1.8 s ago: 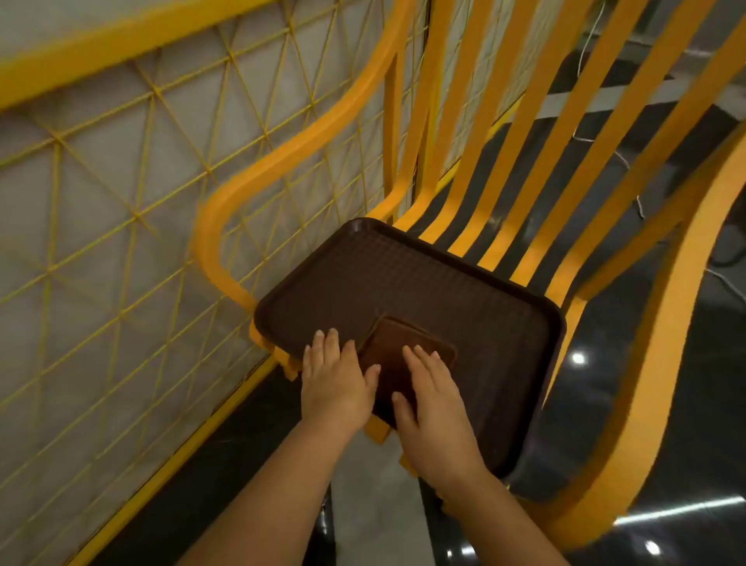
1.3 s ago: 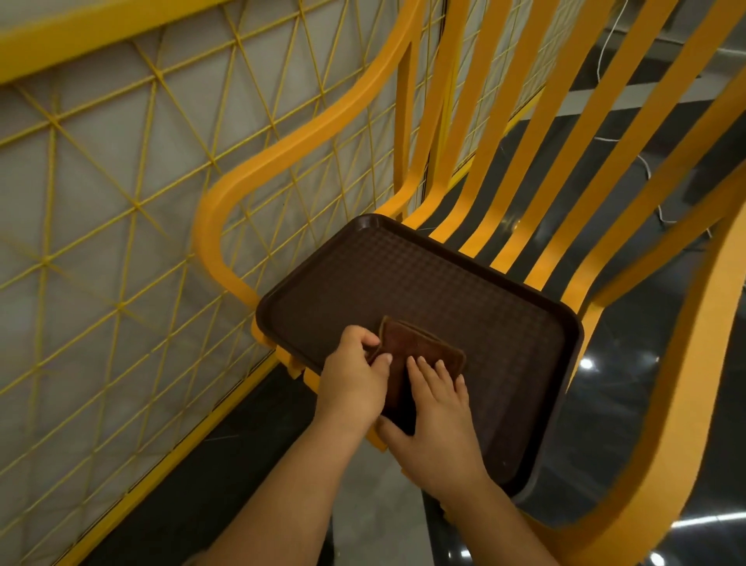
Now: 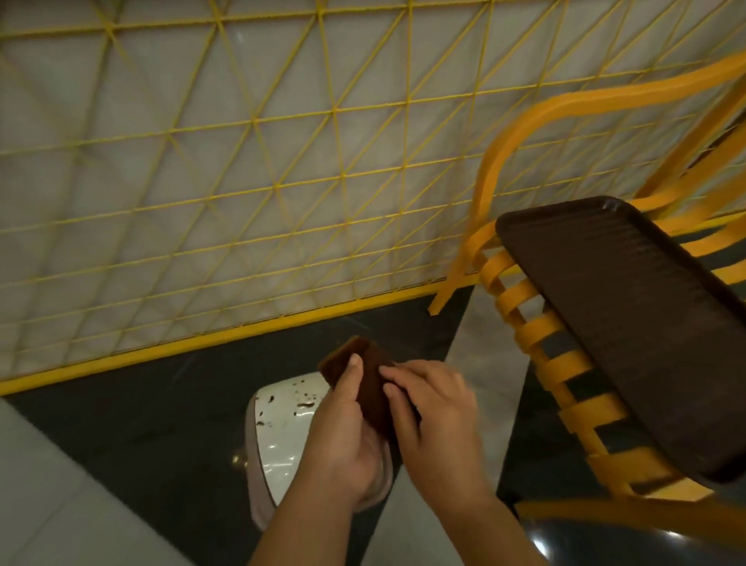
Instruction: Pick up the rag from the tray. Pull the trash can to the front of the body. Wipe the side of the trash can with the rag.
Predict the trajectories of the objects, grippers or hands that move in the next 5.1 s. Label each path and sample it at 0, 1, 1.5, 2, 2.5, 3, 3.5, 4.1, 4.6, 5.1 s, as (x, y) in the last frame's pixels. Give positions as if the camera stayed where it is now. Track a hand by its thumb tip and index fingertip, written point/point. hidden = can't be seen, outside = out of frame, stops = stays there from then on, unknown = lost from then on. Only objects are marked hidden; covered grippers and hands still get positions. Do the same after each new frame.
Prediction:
brown rag: (368, 379) (414, 491) (417, 492) (388, 519) (346, 527) (326, 526) (320, 532) (406, 531) (354, 544) (370, 540)
small trash can with stained white swing lid: (305, 443) (305, 443) (305, 443) (315, 455) (320, 445) stops
left hand: (363, 360)/(385, 365) (243, 535)/(247, 521) (265, 519)/(267, 509) (276, 529)/(266, 505) (283, 523)/(274, 498) (283, 525)/(275, 502) (283, 524)/(276, 501) (279, 530)/(261, 523) (324, 519)/(316, 508) (323, 518)/(312, 506)
right hand: (390, 384)/(381, 366) (414, 462)/(418, 457) (415, 459)/(426, 433) (386, 502)/(393, 476) (351, 522)/(346, 491) (340, 544)/(333, 484) (336, 562)/(330, 492) (416, 513)/(425, 473) (360, 523)/(354, 502) (370, 537)/(360, 515)

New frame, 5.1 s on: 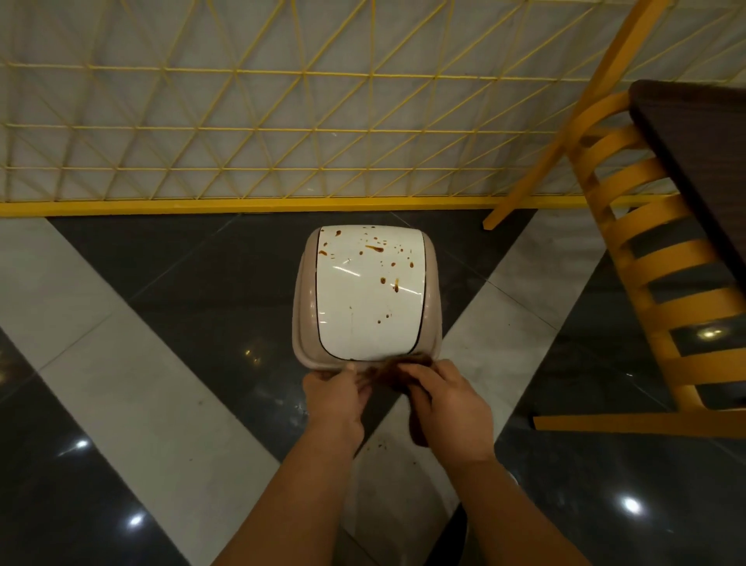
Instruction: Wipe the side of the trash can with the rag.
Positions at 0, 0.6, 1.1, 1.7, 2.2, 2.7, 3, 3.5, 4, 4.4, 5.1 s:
brown rag: (408, 391) (405, 394) (439, 384) (387, 410) (372, 416) (378, 415) (364, 423) (372, 398) (392, 370) (403, 349) (365, 399)
small trash can with stained white swing lid: (368, 298) (364, 295) (358, 297) (346, 299) (345, 299) (352, 299) (347, 298) (348, 295) (346, 295) (352, 296) (355, 294)
left hand: (361, 364)/(349, 355) (362, 363)/(344, 352) (353, 361)/(332, 348) (360, 370)/(330, 355) (350, 369)/(337, 358) (342, 367)/(336, 359) (341, 380)/(333, 369) (343, 377)/(331, 359) (343, 375)/(332, 358) (346, 373)/(333, 356) (351, 373)/(340, 356)
right hand: (406, 390)/(400, 369) (408, 381)/(404, 366) (450, 358)/(451, 343) (403, 373)/(404, 367) (387, 378)/(385, 376) (393, 380)/(392, 377) (384, 383)/(385, 384) (394, 357)/(394, 358) (407, 334)/(407, 331) (423, 315)/(425, 305) (365, 380)/(363, 367)

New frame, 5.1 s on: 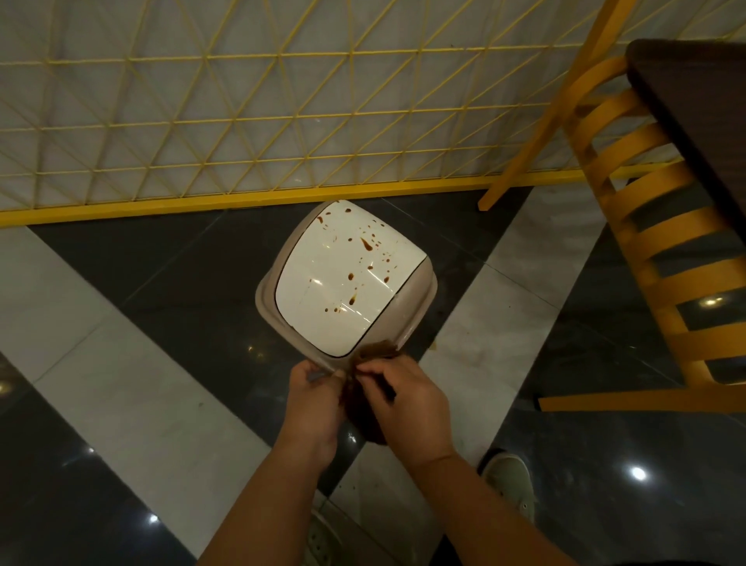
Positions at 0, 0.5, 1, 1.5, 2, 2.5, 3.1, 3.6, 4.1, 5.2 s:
brown rag: (364, 394) (371, 392) (372, 397) (374, 381) (386, 370) (422, 370) (362, 382) (382, 383) (392, 414) (378, 419)
small trash can with stained white swing lid: (347, 286) (344, 285) (335, 288) (334, 284) (330, 283) (317, 292) (319, 294) (317, 291) (310, 289) (343, 310)
left hand: (348, 369)/(337, 352) (348, 370)/(337, 349) (323, 372)/(311, 359) (334, 371)/(300, 351) (331, 369)/(300, 351) (276, 373)/(246, 363) (333, 366)/(300, 361) (333, 367)/(308, 351) (344, 370)/(322, 356) (344, 392)/(316, 365)
right hand: (363, 376)/(361, 361) (371, 372)/(369, 360) (381, 366)/(384, 350) (380, 343)/(377, 334) (392, 331)/(388, 322) (437, 330)/(436, 322) (387, 341)/(384, 333) (397, 341)/(394, 334) (408, 374)/(407, 367) (392, 371)/(389, 366)

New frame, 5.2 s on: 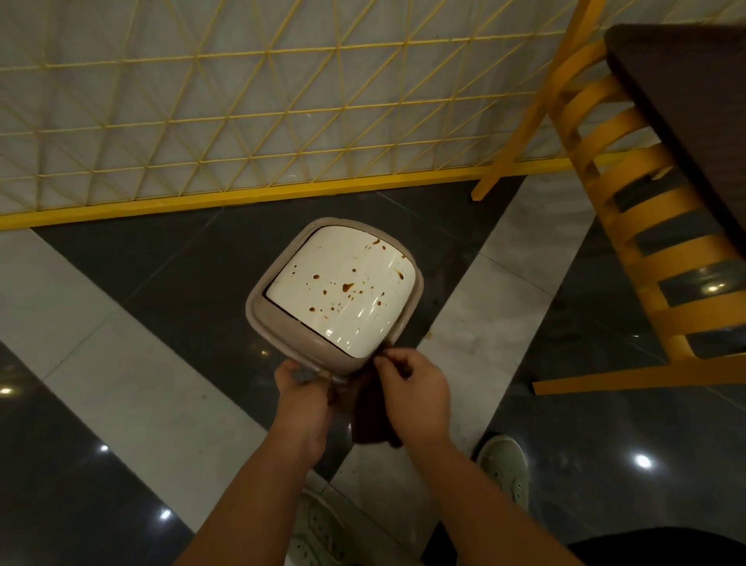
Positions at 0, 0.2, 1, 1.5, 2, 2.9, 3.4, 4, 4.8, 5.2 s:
brown rag: (371, 400) (403, 344) (370, 407) (381, 340) (373, 367) (404, 357) (416, 384) (399, 368) (382, 411) (387, 400)
left hand: (338, 376)/(311, 351) (338, 375)/(308, 348) (331, 366)/(307, 344) (336, 358)/(303, 341) (344, 356)/(305, 337) (331, 357)/(306, 337) (293, 352)/(274, 338) (360, 356)/(335, 340) (356, 364)/(334, 345) (365, 366)/(356, 352)
right hand: (383, 355)/(380, 350) (418, 306)/(415, 300) (374, 370)/(371, 359) (401, 298)/(404, 292) (386, 323)/(387, 316) (412, 320)/(409, 309) (427, 341)/(423, 334) (424, 329)/(424, 320) (400, 373)/(396, 368) (411, 365)/(411, 355)

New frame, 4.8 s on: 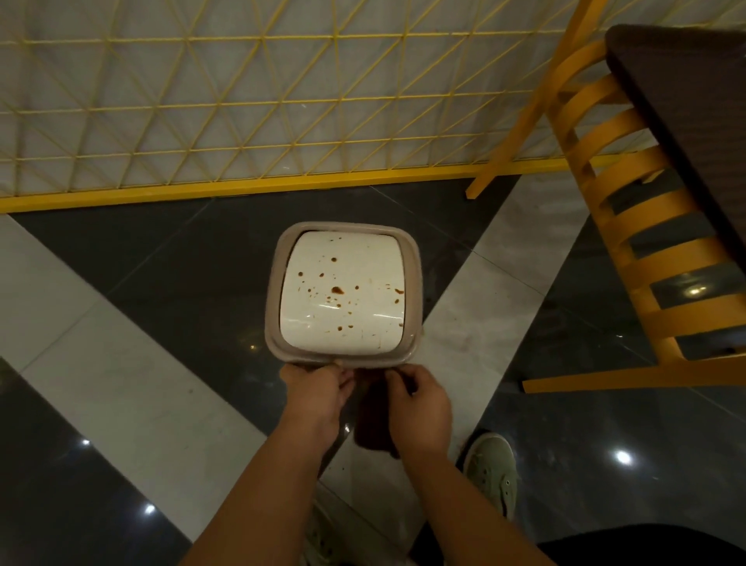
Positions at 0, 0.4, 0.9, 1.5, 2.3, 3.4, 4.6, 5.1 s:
brown rag: (374, 408) (380, 397) (378, 401) (383, 396) (403, 346) (365, 365) (376, 353) (363, 374)
small trash can with stained white swing lid: (344, 294) (335, 292) (336, 293) (338, 290) (336, 288) (336, 283) (325, 273) (322, 274)
left hand: (349, 360)/(326, 341) (357, 363)/(348, 348) (363, 360)/(332, 342) (358, 357)/(331, 338) (354, 355)/(337, 337) (332, 353)/(310, 330) (339, 351)/(314, 338) (346, 353)/(320, 340)
right hand: (393, 370)/(389, 364) (405, 362)/(405, 353) (397, 359)/(396, 351) (396, 354)/(394, 346) (418, 306)/(414, 299) (384, 333)/(383, 318) (385, 313)/(383, 305) (368, 334)/(363, 328)

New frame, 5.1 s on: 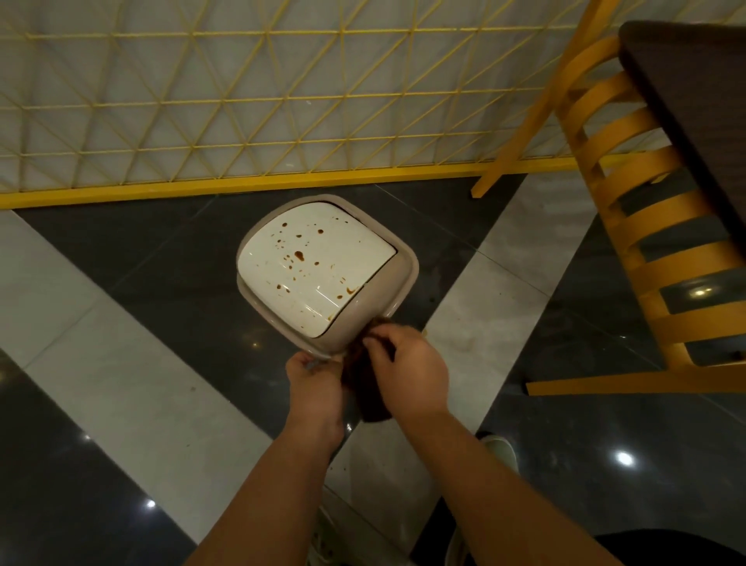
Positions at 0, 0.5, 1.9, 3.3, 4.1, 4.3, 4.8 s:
brown rag: (366, 376) (371, 376) (362, 378) (381, 375) (375, 391) (388, 396) (420, 438)
small trash can with stained white swing lid: (325, 274) (324, 278) (305, 290) (312, 286) (334, 292) (339, 301) (361, 337)
left hand: (349, 355)/(323, 341) (321, 348)/(316, 340) (267, 355)/(260, 346) (315, 362)/(274, 343) (280, 349)/(271, 318) (279, 356)/(280, 324) (291, 379)/(295, 342)
right hand: (371, 336)/(366, 330) (378, 344)/(375, 334) (367, 343)/(362, 331) (381, 339)/(378, 329) (375, 362)/(370, 351) (391, 364)/(383, 354) (410, 385)/(402, 378)

